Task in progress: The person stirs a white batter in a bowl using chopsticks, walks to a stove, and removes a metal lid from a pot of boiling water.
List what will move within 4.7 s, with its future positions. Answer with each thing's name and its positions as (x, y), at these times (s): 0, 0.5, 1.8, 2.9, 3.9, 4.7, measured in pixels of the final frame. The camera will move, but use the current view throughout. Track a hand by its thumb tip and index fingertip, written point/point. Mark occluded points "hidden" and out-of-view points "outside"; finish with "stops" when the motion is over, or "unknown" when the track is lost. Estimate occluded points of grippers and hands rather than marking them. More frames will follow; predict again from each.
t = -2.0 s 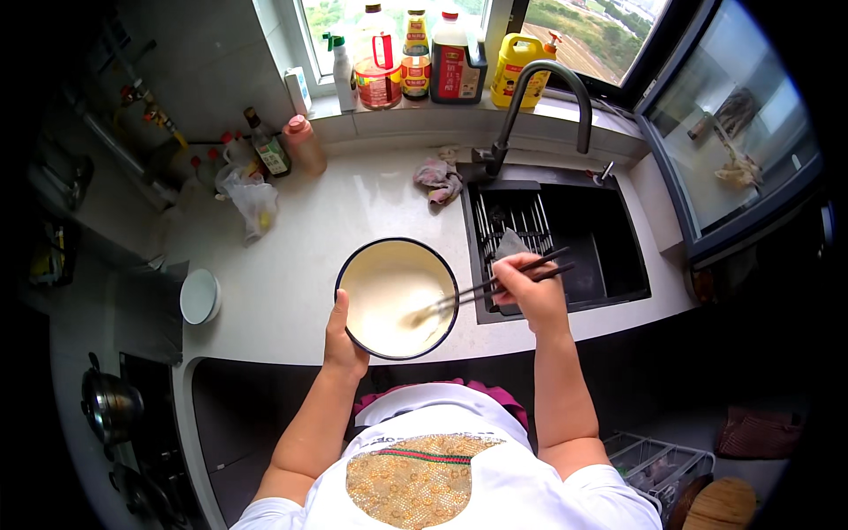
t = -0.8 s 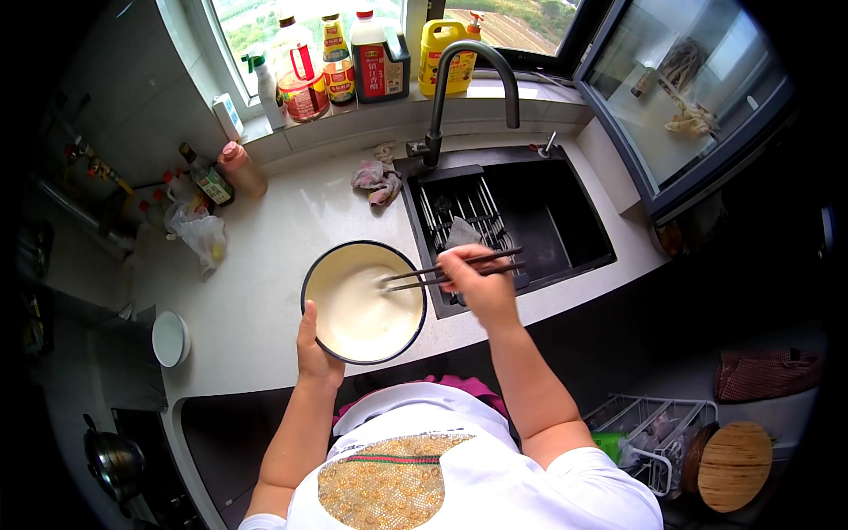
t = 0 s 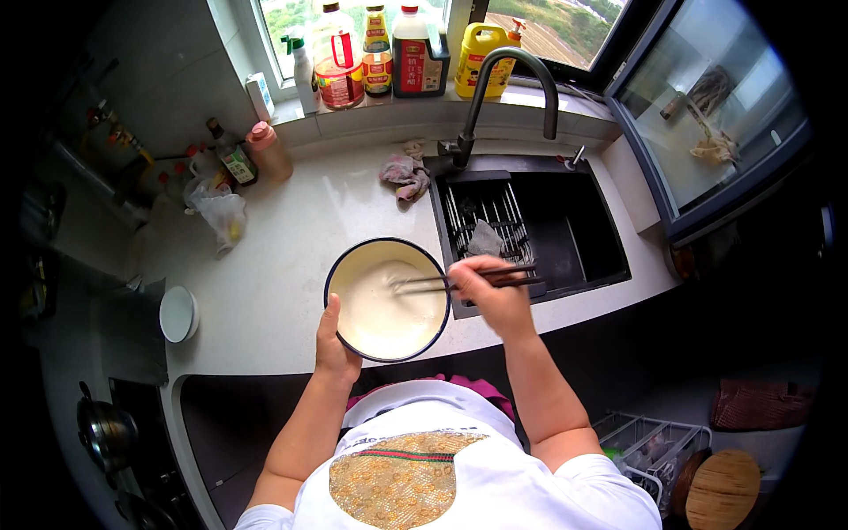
pair of dark chopsticks: (468, 280) (446, 302) (428, 300) (421, 318) (440, 320) (417, 320)
left hand: (331, 294)/(360, 283) (324, 297)/(352, 286) (320, 290)/(361, 281) (315, 285)/(364, 279) (304, 281)/(349, 274) (303, 279)/(346, 273)
right hand: (456, 268)/(456, 268) (448, 280)/(446, 284) (417, 299)/(423, 295) (409, 319)/(415, 315) (434, 318)/(435, 315) (408, 320)/(411, 315)

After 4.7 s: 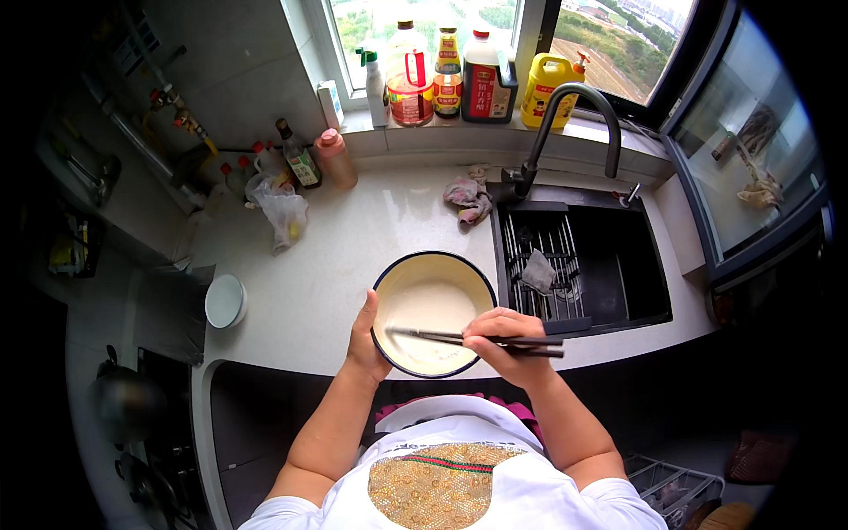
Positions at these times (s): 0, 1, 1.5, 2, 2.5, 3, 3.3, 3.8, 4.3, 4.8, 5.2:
cream enamel bowl with dark blue rim: (433, 314) (437, 301) (435, 298) (440, 300) (431, 295) (429, 293) (429, 294) (433, 297) (433, 303) (424, 306) (426, 307)
pair of dark chopsticks: (477, 341) (477, 327) (478, 329) (486, 319) (492, 317) (482, 319) (485, 316) (488, 315) (496, 310) (505, 312) (514, 305)
left hand: (367, 288)/(408, 287) (377, 297)/(410, 291) (376, 298)/(411, 292) (380, 299)/(416, 293) (373, 298)/(409, 290) (372, 297)/(406, 287) (375, 299)/(403, 289) stops
right hand: (468, 339)/(471, 334) (467, 322)/(472, 317) (469, 325)/(474, 321) (473, 311)/(478, 311) (485, 313)/(492, 311) (474, 315)/(479, 314) (473, 308)/(478, 306) (475, 310)/(480, 306) (493, 297)/(491, 298) (512, 289)/(509, 293) (516, 287)/(516, 288)

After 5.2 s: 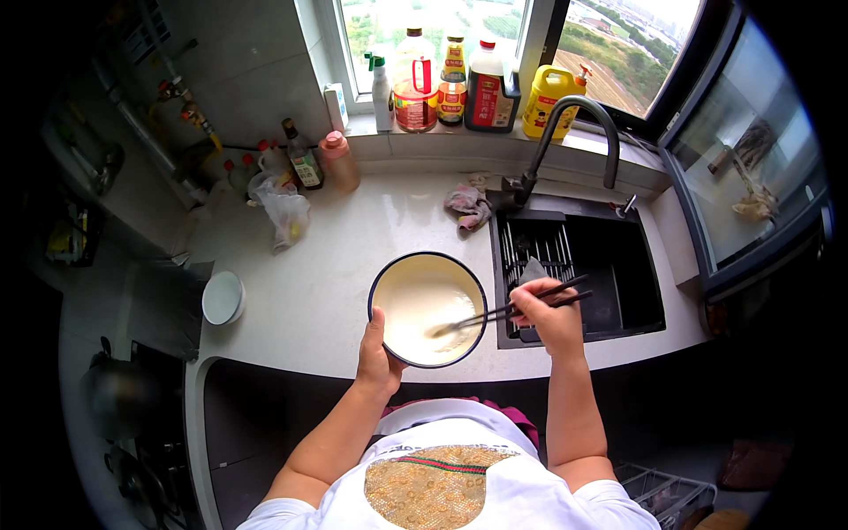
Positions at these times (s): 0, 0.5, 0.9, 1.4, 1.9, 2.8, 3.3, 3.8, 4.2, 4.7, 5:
pair of dark chopsticks: (513, 309) (524, 290) (510, 297) (509, 308) (533, 287) (502, 313) (534, 292) (534, 304) (549, 290) (536, 297) (528, 309)
right hand: (515, 291)/(515, 292) (523, 278)/(522, 278) (507, 288)/(506, 286) (511, 293)/(512, 294) (530, 270)/(529, 274) (504, 291)/(502, 296) (540, 271)/(534, 279) (529, 288)/(528, 293) (550, 270)/(544, 275) (535, 277)/(533, 282) (530, 285)/(530, 294)

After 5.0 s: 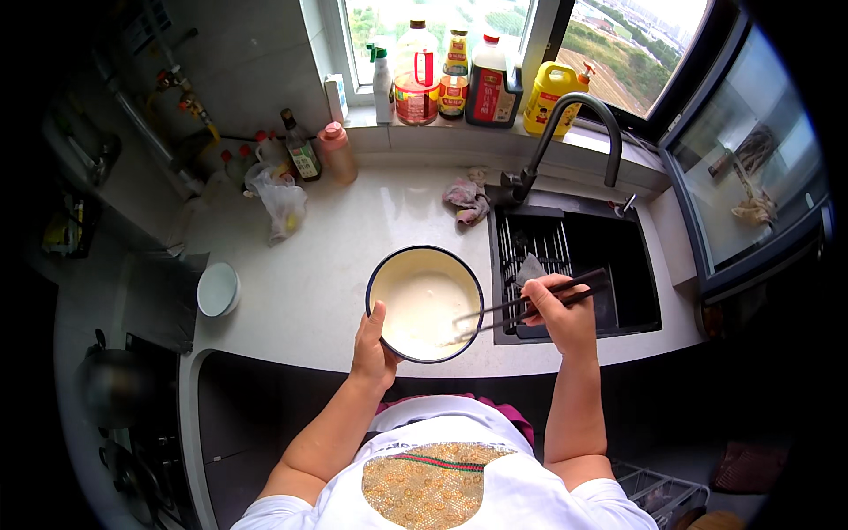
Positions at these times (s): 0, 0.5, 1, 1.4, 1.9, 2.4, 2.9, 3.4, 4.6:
cream enamel bowl with dark blue rim: (424, 303) (428, 307) (434, 307) (441, 309) (434, 306) (438, 307) stops
pair of dark chopsticks: (527, 306) (525, 309) (499, 305) (503, 307) (517, 312) (516, 300) (501, 309) (506, 303) (514, 306)
right hand: (530, 281)/(529, 291) (540, 275)/(535, 288) (497, 289)/(494, 292) (500, 291)/(497, 295) (520, 287)/(517, 293) (529, 278)/(521, 282) (517, 283)/(509, 293) (520, 281)/(511, 290) (532, 283)/(524, 292)

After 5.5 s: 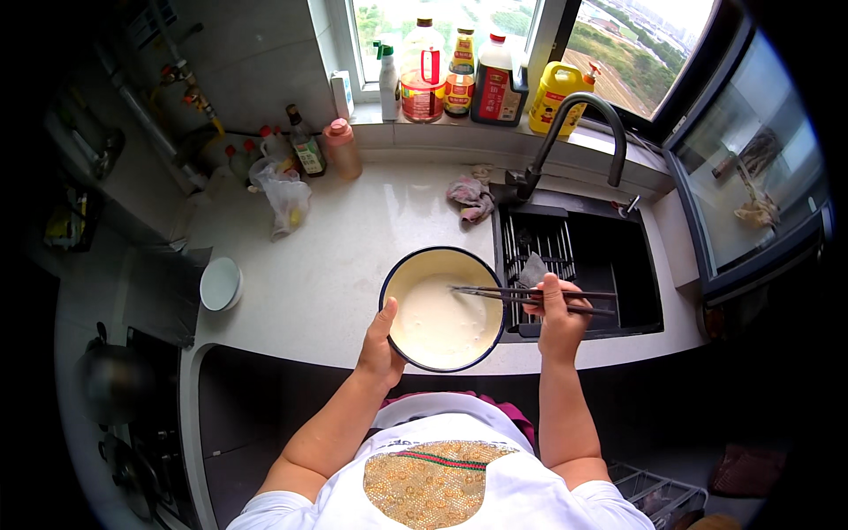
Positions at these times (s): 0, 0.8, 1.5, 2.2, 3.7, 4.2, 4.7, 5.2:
pair of dark chopsticks: (533, 297) (534, 299) (536, 297) (512, 305) (544, 305) (543, 309) (521, 304) (525, 281)
right hand: (548, 276)/(541, 285) (549, 278)/(541, 287) (552, 276)/(543, 285) (529, 279)/(521, 291) (557, 278)/(553, 288) (546, 283)/(544, 293) (524, 276)/(523, 284) (522, 268)/(521, 268)

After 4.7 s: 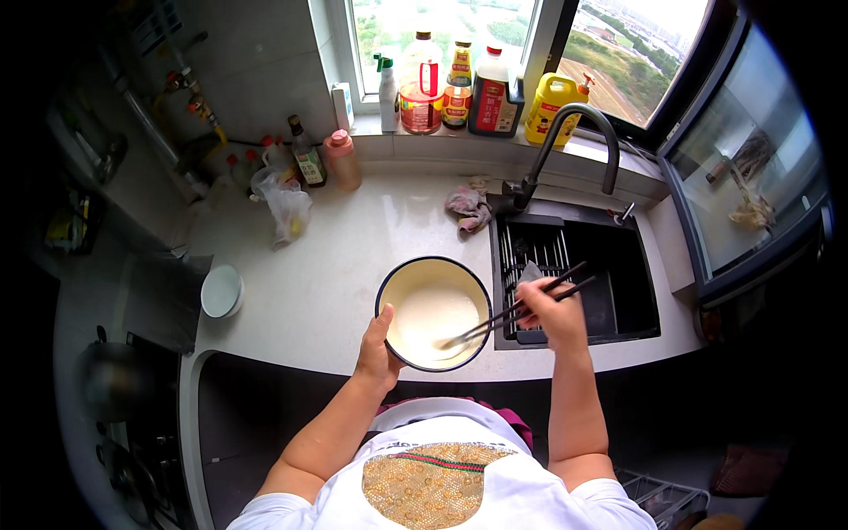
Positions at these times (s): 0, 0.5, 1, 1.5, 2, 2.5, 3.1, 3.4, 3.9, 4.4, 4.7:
pair of dark chopsticks: (518, 310) (522, 288) (504, 315) (527, 293) (506, 297) (506, 311) (499, 304) (521, 290) (497, 316) (519, 304) (500, 318)
right hand: (521, 283)/(521, 291) (519, 275)/(518, 275) (498, 300)/(498, 301) (530, 275)/(528, 278) (506, 283)/(504, 284) (509, 293)/(508, 296) (494, 292)/(494, 293) (518, 278)/(516, 280) (495, 299)/(493, 302) (523, 283)/(518, 286) (501, 296)/(501, 303)

